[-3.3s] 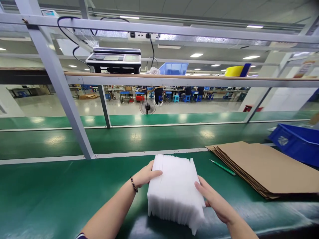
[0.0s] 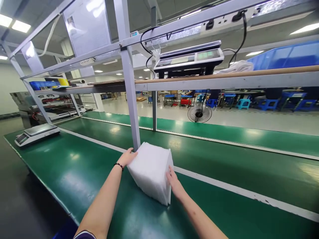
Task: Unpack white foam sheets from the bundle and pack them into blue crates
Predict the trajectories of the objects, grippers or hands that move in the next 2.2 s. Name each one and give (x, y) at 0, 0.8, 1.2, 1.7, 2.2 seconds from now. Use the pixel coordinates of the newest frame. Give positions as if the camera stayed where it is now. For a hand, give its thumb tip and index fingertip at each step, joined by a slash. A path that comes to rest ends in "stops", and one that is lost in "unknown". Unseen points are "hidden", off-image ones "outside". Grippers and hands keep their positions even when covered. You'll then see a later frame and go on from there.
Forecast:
stack of white foam sheets: (151, 171) (141, 165) (142, 166) (144, 166) (145, 163)
left hand: (139, 152)/(136, 149) (155, 175)/(157, 169) (156, 175)/(158, 169) (154, 173)/(159, 168) (153, 177)/(160, 169)
right hand: (164, 170)/(166, 165) (188, 224)/(185, 211) (274, 195)/(264, 189) (281, 48)/(274, 51) unknown

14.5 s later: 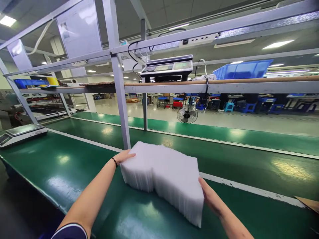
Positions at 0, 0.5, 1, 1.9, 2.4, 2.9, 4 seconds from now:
stack of white foam sheets: (140, 166) (129, 157) stops
stack of white foam sheets: hidden (154, 163) (154, 163) (154, 163) (154, 163) (154, 163) (167, 166)
left hand: (137, 154)/(135, 153) outside/(210, 236) unknown

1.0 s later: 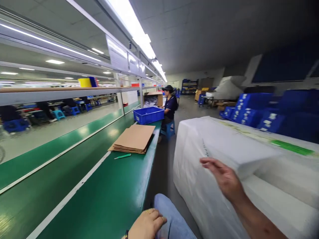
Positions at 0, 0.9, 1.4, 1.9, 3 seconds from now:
stack of white foam sheets: hidden (243, 156) (310, 152) (166, 150) (91, 194)
left hand: outside/(168, 222) (248, 157)/(237, 146) (289, 171)/(268, 146) (151, 169)/(139, 152) outside/(48, 231)
right hand: (207, 164)/(203, 161) (258, 171)/(248, 174) unknown

